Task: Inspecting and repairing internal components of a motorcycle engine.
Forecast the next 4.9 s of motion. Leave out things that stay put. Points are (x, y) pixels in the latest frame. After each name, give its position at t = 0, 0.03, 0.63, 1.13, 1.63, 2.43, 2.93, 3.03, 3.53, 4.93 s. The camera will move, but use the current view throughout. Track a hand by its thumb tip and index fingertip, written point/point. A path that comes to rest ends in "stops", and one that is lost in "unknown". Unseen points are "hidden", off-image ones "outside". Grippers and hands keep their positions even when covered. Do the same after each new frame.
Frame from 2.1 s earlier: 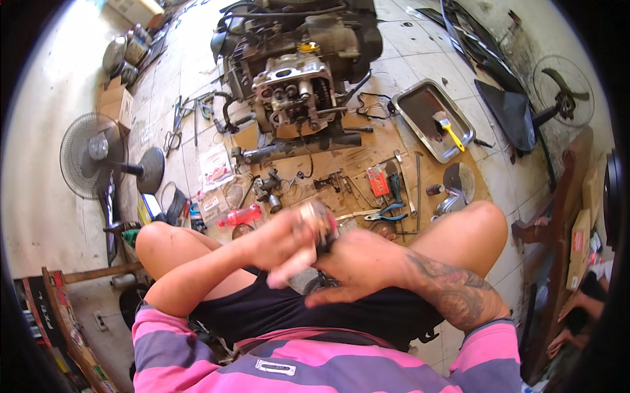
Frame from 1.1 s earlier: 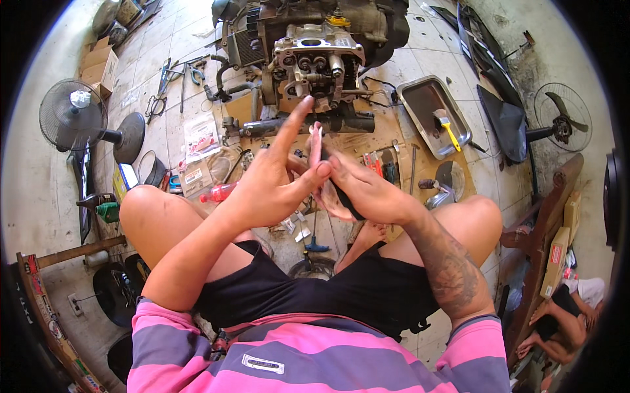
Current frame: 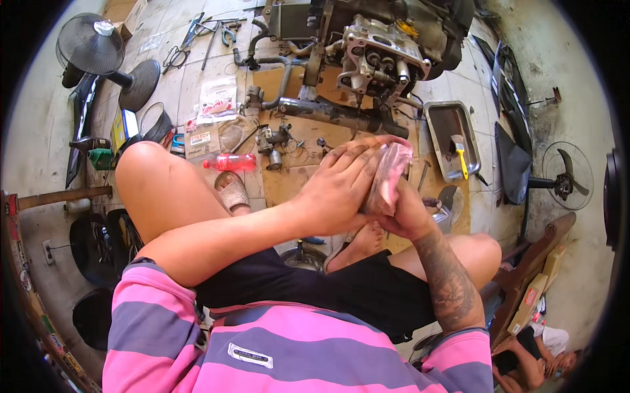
dirty pink and black rag: (388, 178) (388, 180) (373, 123) (388, 132) (376, 126) (381, 112) (376, 127) (375, 114) (380, 129) (375, 125)
left hand: (382, 201)/(387, 146) (377, 201)/(384, 148) (377, 119)/(371, 95) (387, 112)/(366, 108) (376, 138)/(369, 92) (369, 135)/(369, 89) (383, 126)/(379, 95) (371, 129)/(371, 89) (386, 130)/(380, 88) (376, 127)/(368, 88)
right hand: (395, 152)/(373, 160) (387, 159)/(369, 164) (357, 226)/(366, 213) (372, 233)/(374, 210) (366, 235)/(371, 218) (358, 234)/(364, 218) (357, 235)/(364, 220) (357, 235)/(363, 220) (355, 234)/(361, 219) (363, 237)/(369, 221)

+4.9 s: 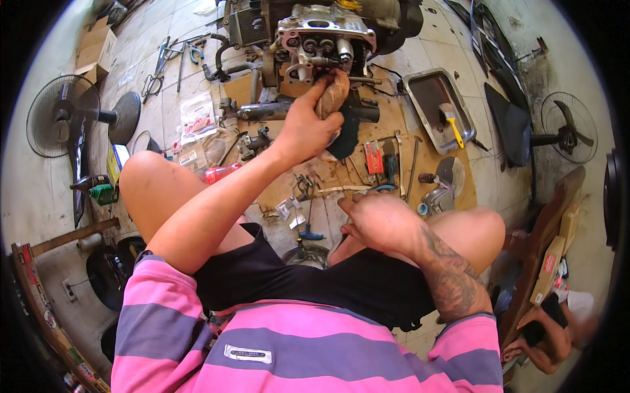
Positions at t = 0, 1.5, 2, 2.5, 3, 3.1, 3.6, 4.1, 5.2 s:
dirty pink and black rag: (339, 113) (305, 113) (317, 109) (305, 116) (288, 115) (287, 120) (309, 134) (378, 173) (356, 230)
metal feeler gauge set: (342, 189) (342, 189) (342, 189) (342, 189) (342, 189) (342, 189) (342, 189) (342, 189) (318, 186)
left hand: (339, 115)/(326, 77) (272, 90)/(281, 77) (286, 78)/(292, 57) (302, 47)/(306, 33) (307, 48)/(306, 38) (308, 49)/(308, 37) (310, 53)/(311, 39) (327, 47)/(325, 36) (271, 49)/(271, 41)
right hand: (347, 230)/(353, 213) (314, 94)/(313, 78) (302, 94)/(302, 76) (307, 94)/(301, 82) (313, 93)/(308, 74) (309, 92)/(307, 75) (323, 130)/(325, 109) (386, 183)/(399, 176) (340, 187)/(334, 173)

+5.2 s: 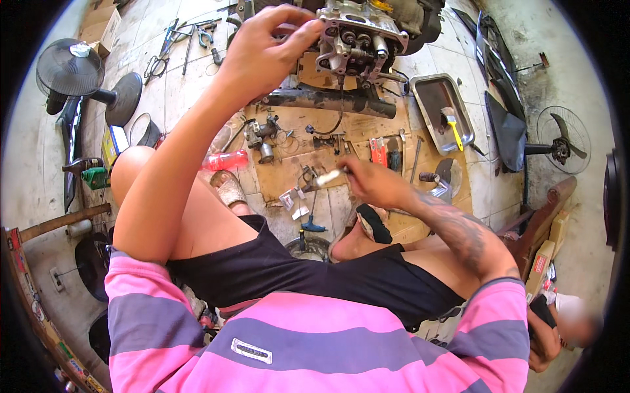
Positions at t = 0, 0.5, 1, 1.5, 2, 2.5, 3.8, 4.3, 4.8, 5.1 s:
metal feeler gauge set: (330, 177) (358, 85) (354, 101) (362, 105) (365, 107) (375, 68) (362, 53) (381, 56) (371, 56) (370, 56)
left hand: (318, 34)/(314, 27) (374, 107)/(381, 89) (345, 73)/(344, 106) (354, 76)/(339, 109) (355, 80)/(339, 110) (367, 77)/(359, 91) (339, 40)/(342, 34) (343, 47)/(345, 39) (347, 58)/(340, 38) (349, 58)/(341, 42)
right hand: (353, 178)/(348, 164) (373, 110)/(373, 105) (369, 119)/(369, 114) (376, 117)/(376, 116) (379, 116)/(379, 123) (380, 67)/(379, 73) (365, 36)/(367, 37) (363, 36)/(369, 35) (360, 35)/(364, 32) (360, 35)/(365, 33)

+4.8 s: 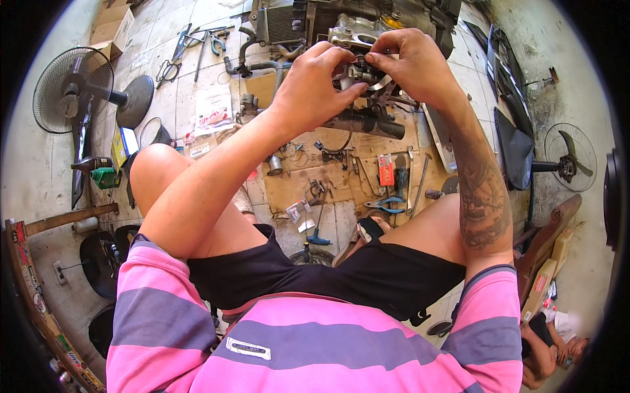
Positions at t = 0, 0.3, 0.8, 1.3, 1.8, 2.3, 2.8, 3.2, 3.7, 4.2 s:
metal feeler gauge set: (381, 79) (380, 79) (457, 65) (384, 77) (392, 82) (500, 61) (457, 99) (438, 103) (463, 54) (456, 50)
left hand: (357, 80)/(350, 60) (359, 81)/(351, 64) (360, 83)/(356, 62) (359, 83)/(369, 49) (357, 80)/(367, 57) (368, 68)/(365, 58) (357, 61)/(354, 54) (408, 136)/(403, 141) (377, 81)/(378, 49) (354, 83)/(349, 65)
right hand: (370, 57)/(374, 53) (371, 57)/(376, 54) (452, 48)/(455, 53) (382, 55)/(386, 53) (381, 58)/(387, 56) (493, 45)/(488, 49) (461, 78)/(442, 66) (459, 80)/(435, 70) (481, 50)/(459, 49) (470, 41)/(449, 43)

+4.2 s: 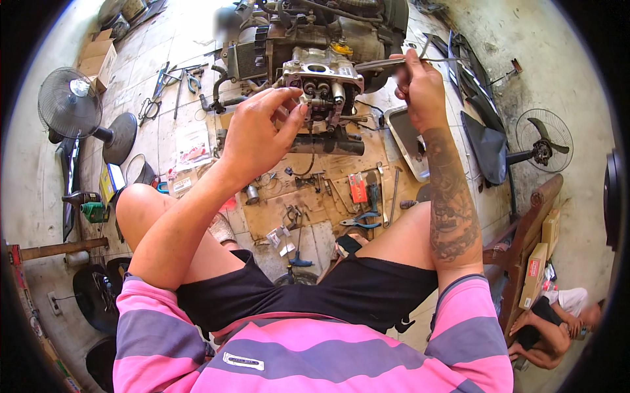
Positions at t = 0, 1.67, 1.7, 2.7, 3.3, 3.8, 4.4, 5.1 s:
metal feeler gauge set: (398, 62) (335, 100) (337, 100) (320, 125) (316, 120) (318, 123) (323, 124) (303, 112)
left hand: (302, 108)/(298, 93) (322, 144)/(320, 143) (322, 145)/(319, 143) (322, 122)/(326, 124) (323, 136)/(318, 118) (321, 132)/(321, 118) (326, 141)/(321, 117) (310, 121)/(306, 106)
right hand: (410, 50)/(391, 56) (331, 133)/(327, 129) (332, 135)/(327, 131) (331, 171)/(326, 169) (330, 138)/(332, 146) (336, 136)/(330, 142) (331, 142)/(333, 148) (339, 131)/(338, 129)

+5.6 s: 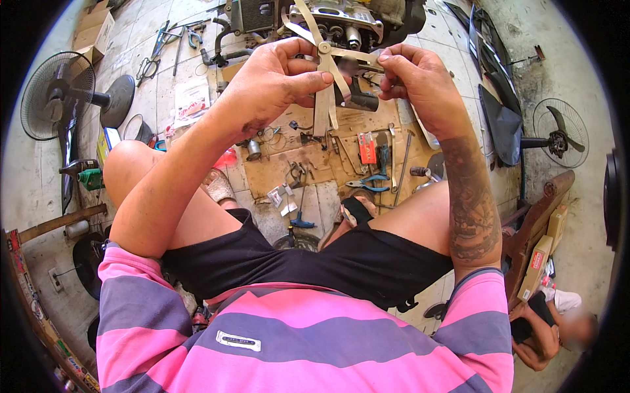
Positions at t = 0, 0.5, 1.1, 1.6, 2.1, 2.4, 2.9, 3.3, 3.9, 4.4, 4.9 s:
metal feeler gauge set: (325, 59) (318, 57) (320, 59) (314, 54) (329, 64) (326, 65) (327, 64) (318, 65) (334, 67) (323, 52) (345, 84)
left hand: (334, 76)/(331, 59) (324, 66)/(328, 60) (329, 80)/(328, 64) (319, 61)/(326, 53) (298, 102)/(329, 57) (300, 102)/(326, 63) (325, 85)/(322, 62) (324, 75)/(315, 64) (330, 79)/(337, 68) (324, 62)/(336, 72) (339, 75)/(320, 44)
right hand: (381, 55)/(375, 64) (381, 54)/(375, 61) (382, 54)/(377, 63) (376, 58)/(373, 66) (352, 118)/(354, 122) (347, 118)/(350, 123) (324, 87)/(318, 93) (324, 84)/(323, 93) (370, 65)/(366, 70) (341, 70)/(319, 71) (339, 82)/(335, 115)

